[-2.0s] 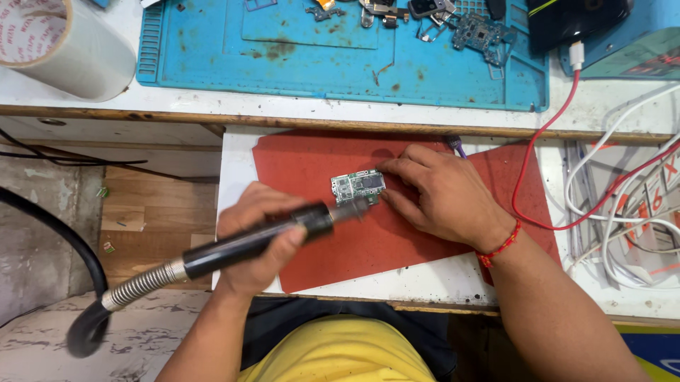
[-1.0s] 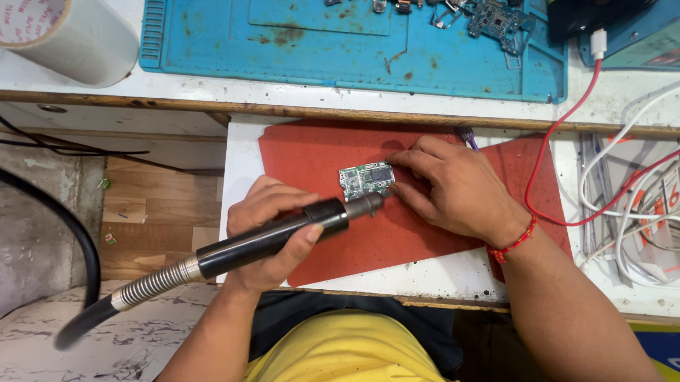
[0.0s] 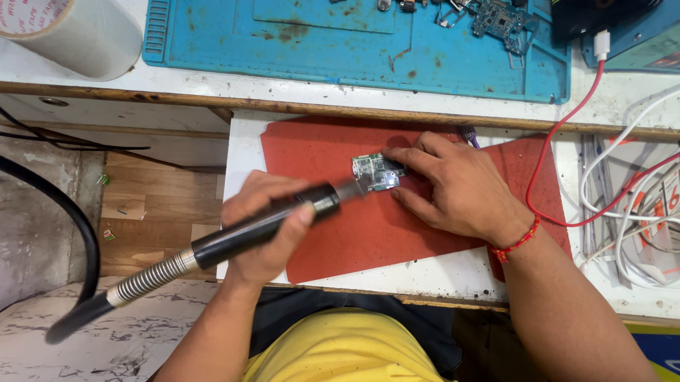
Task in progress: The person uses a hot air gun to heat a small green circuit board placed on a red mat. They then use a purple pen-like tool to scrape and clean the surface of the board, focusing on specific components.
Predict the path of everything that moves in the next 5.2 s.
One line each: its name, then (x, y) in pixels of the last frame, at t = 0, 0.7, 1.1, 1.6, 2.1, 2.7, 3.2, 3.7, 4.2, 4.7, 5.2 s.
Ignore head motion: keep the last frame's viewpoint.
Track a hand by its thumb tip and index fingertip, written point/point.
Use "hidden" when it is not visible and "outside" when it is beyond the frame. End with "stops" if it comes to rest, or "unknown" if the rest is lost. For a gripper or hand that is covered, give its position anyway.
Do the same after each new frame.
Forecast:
black hot air gun: (263, 228) (262, 231) (256, 230) (262, 234) (261, 236) (244, 220) (262, 224) (266, 222) (266, 228) (274, 236) (267, 237)
left hand: (312, 211)/(304, 188) (310, 210)/(305, 189) (306, 214)/(303, 190) (313, 220)/(308, 198) (312, 224)/(307, 198) (285, 193)/(281, 178) (308, 205)/(299, 182) (314, 203)/(303, 180) (317, 216)/(311, 190) (328, 228)/(322, 197) (323, 224)/(316, 197)
right hand: (401, 193)/(389, 152) (406, 183)/(401, 145) (410, 172)/(406, 147) (408, 174)/(404, 148) (407, 172)/(403, 146) (409, 175)/(404, 149) (409, 177)/(404, 150) (406, 181)/(401, 154) (403, 184)/(398, 157) (401, 183)/(396, 157) (401, 189)/(394, 158)

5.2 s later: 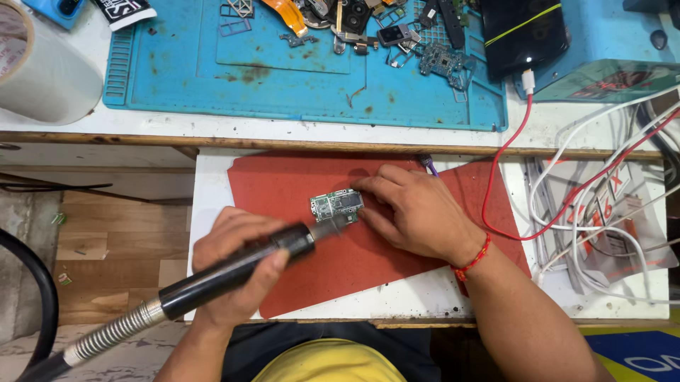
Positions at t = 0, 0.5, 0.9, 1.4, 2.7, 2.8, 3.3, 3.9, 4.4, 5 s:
black hot air gun: (234, 273) (224, 263) (239, 277) (238, 273) (219, 255) (232, 271) (230, 275) (225, 269) (228, 270) (221, 260)
small green circuit board: (337, 207) (335, 202) (335, 205) (335, 203) (353, 196) (351, 195) (350, 199) (349, 202) (348, 202) (347, 197)
left hand: (289, 255)/(282, 229) (272, 237)/(262, 215) (294, 266)/(285, 233) (294, 259)/(285, 230) (265, 228)/(256, 209) (287, 258)/(279, 229) (283, 257)/(275, 228) (275, 257)/(274, 235) (279, 255)/(275, 230) (266, 234)/(256, 213)

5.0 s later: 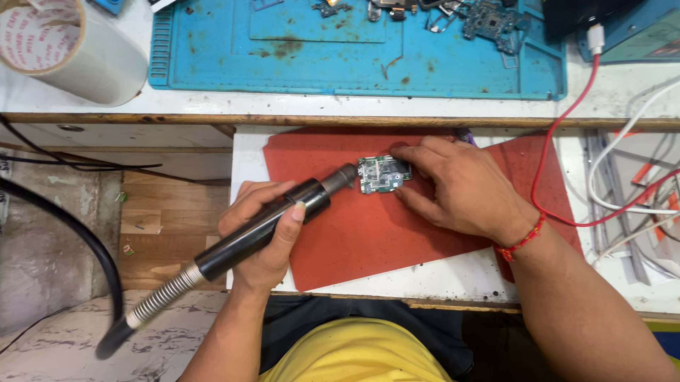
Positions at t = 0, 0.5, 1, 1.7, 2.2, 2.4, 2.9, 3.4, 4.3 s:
black hot air gun: (259, 233) (255, 236) (263, 239) (267, 238) (275, 245) (268, 237) (270, 240) (274, 243) (266, 236)
small green circuit board: (384, 174) (382, 179) (380, 178) (376, 178) (370, 184) (371, 185) (372, 180) (371, 181) (385, 171)
left hand: (302, 209)/(292, 189) (296, 216)/(293, 195) (311, 223)/(306, 200) (317, 226)/(311, 201) (325, 236)/(319, 206) (315, 225)/(308, 197) (319, 233)/(316, 204) (326, 234)/(318, 204) (314, 224)/(308, 200)

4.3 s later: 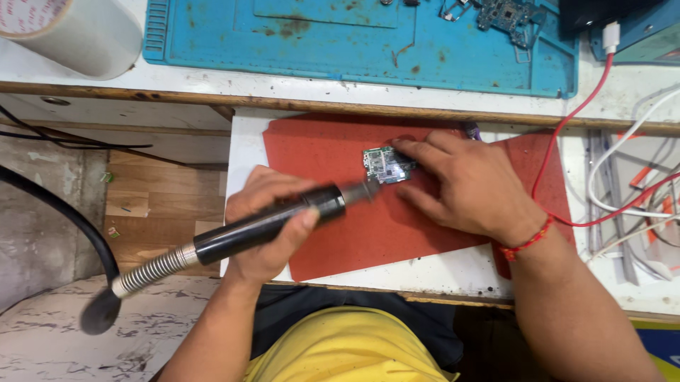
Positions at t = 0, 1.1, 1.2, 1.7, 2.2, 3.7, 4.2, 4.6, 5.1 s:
black hot air gun: (267, 226) (267, 227) (256, 218) (258, 219) (259, 226) (264, 232) (260, 236) (244, 228) (258, 230)
small green circuit board: (389, 164) (389, 168) (390, 169) (392, 173) (394, 167) (388, 179) (387, 181) (384, 181) (372, 191)
left hand: (316, 215)/(310, 191) (318, 210)/(310, 187) (298, 197)/(290, 176) (302, 197)/(296, 176) (308, 213)/(301, 192) (304, 213)/(300, 188) (306, 216)/(301, 193) (292, 207)/(284, 185) (307, 213)/(300, 188)
right hand: (405, 191)/(401, 146) (406, 186)/(397, 148) (406, 186)/(397, 148) (410, 190)/(400, 152) (414, 186)/(406, 144) (408, 202)/(402, 158) (406, 203)/(399, 159) (406, 198)/(401, 151) (403, 202)/(392, 167)

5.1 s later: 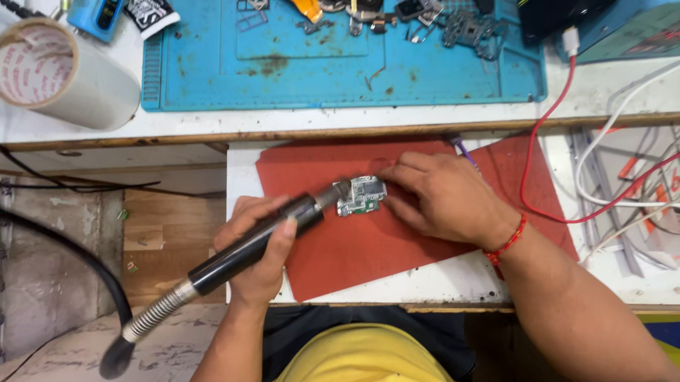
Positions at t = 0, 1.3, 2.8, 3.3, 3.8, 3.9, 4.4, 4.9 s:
black hot air gun: (254, 246) (274, 263) (269, 254) stops
left hand: (298, 224)/(290, 202) (316, 240)/(307, 215) (315, 238)/(309, 212) (312, 234)/(302, 208) (313, 234)/(304, 208) (308, 228)/(298, 204) (313, 230)/(302, 207) (310, 232)/(302, 211)

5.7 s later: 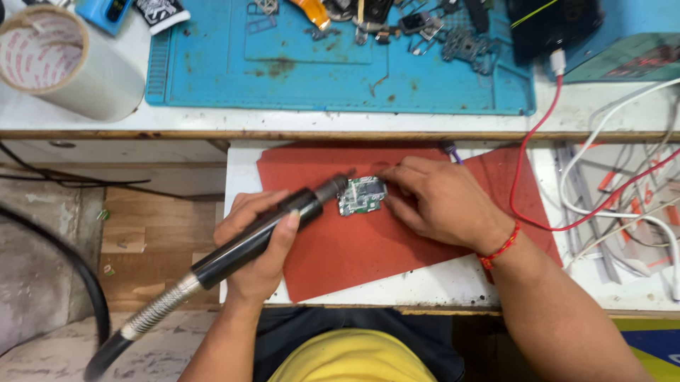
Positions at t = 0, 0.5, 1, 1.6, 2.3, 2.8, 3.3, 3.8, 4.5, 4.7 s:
black hot air gun: (255, 240) (259, 218) (240, 196) (260, 222) (269, 245) (271, 244) (255, 257) (261, 257) (264, 255) (274, 259)
left hand: (295, 216)/(285, 196) (268, 220)/(271, 198) (265, 217)/(267, 198) (267, 219)/(258, 205) (286, 230)/(283, 212) (303, 228)/(299, 211) (296, 233)/(288, 214) (303, 230)/(291, 212) (306, 230)/(294, 209) (318, 238)/(305, 216)
right hand: (390, 200)/(380, 174) (393, 201)/(381, 173) (393, 198)/(389, 177) outside (671, 281)/outside outside (427, 231)/(423, 202) (391, 205)/(376, 180) stops

